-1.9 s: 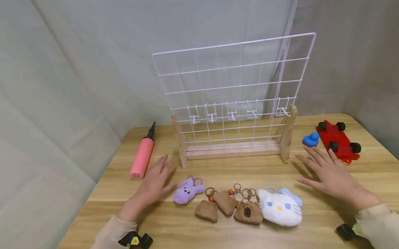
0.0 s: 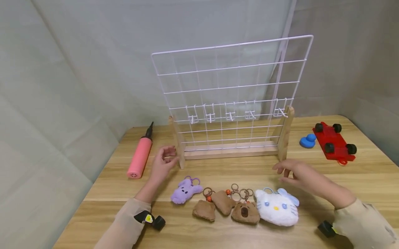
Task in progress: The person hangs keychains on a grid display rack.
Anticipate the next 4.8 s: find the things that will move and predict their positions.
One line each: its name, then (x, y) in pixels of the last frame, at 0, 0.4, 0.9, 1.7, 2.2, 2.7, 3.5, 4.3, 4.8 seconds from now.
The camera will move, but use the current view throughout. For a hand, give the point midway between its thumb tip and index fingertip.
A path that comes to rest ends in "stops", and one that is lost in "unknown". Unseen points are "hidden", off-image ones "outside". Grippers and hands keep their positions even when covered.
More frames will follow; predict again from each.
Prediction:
right hand: (271, 176) (268, 179) (264, 186) (262, 192) (263, 191) (264, 193) (263, 193) (266, 187) (265, 190)

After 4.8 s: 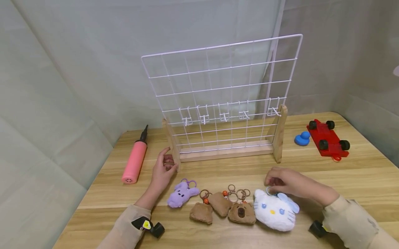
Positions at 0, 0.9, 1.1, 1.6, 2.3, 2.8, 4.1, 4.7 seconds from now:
white Hello Kitty plush keychain: (275, 212) (275, 211) (275, 211) (275, 211) (275, 211) (275, 212) (283, 168) (279, 156)
right hand: (262, 189) (263, 192) (264, 193) (265, 193) (269, 191) (275, 181) (288, 148) (286, 133)

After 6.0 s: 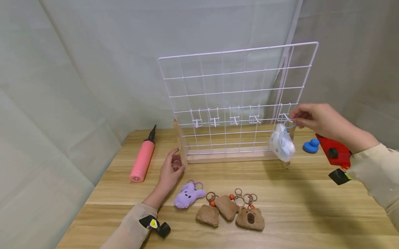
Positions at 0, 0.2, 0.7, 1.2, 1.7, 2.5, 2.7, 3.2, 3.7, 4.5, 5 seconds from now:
right hand: (287, 123) (287, 123) (290, 120) (288, 129) (282, 143) (264, 165) (261, 170) (249, 184) (244, 195) (242, 200) (244, 200)

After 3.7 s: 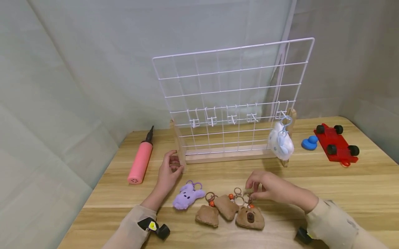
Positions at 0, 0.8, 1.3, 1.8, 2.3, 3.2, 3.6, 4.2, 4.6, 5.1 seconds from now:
brown capybara plush keychain: (250, 218) (250, 218) (250, 218) (250, 218) (250, 218) (258, 192) (258, 179) (259, 164) (256, 146) (256, 140)
right hand: (243, 194) (241, 199) (243, 200) (245, 200) (249, 195) (254, 177) (255, 165) (257, 142) (256, 125) (254, 119)

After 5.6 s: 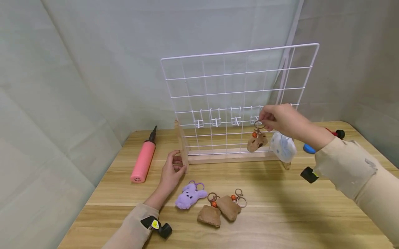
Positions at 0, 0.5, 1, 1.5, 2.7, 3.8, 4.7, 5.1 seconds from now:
right hand: (255, 123) (255, 122) (259, 123) (263, 135) (248, 181) (238, 202) (235, 204) (235, 204)

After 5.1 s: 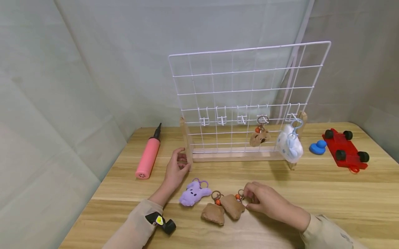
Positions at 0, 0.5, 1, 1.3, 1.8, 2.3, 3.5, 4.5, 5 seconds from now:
brown capybara plush keychain: (233, 207) (233, 207) (233, 207) (233, 207) (248, 198) (251, 186) (248, 156) (242, 143) (239, 142)
right hand: (239, 203) (241, 201) (242, 198) (243, 193) (248, 180) (251, 168) (248, 136) (240, 123) (239, 123)

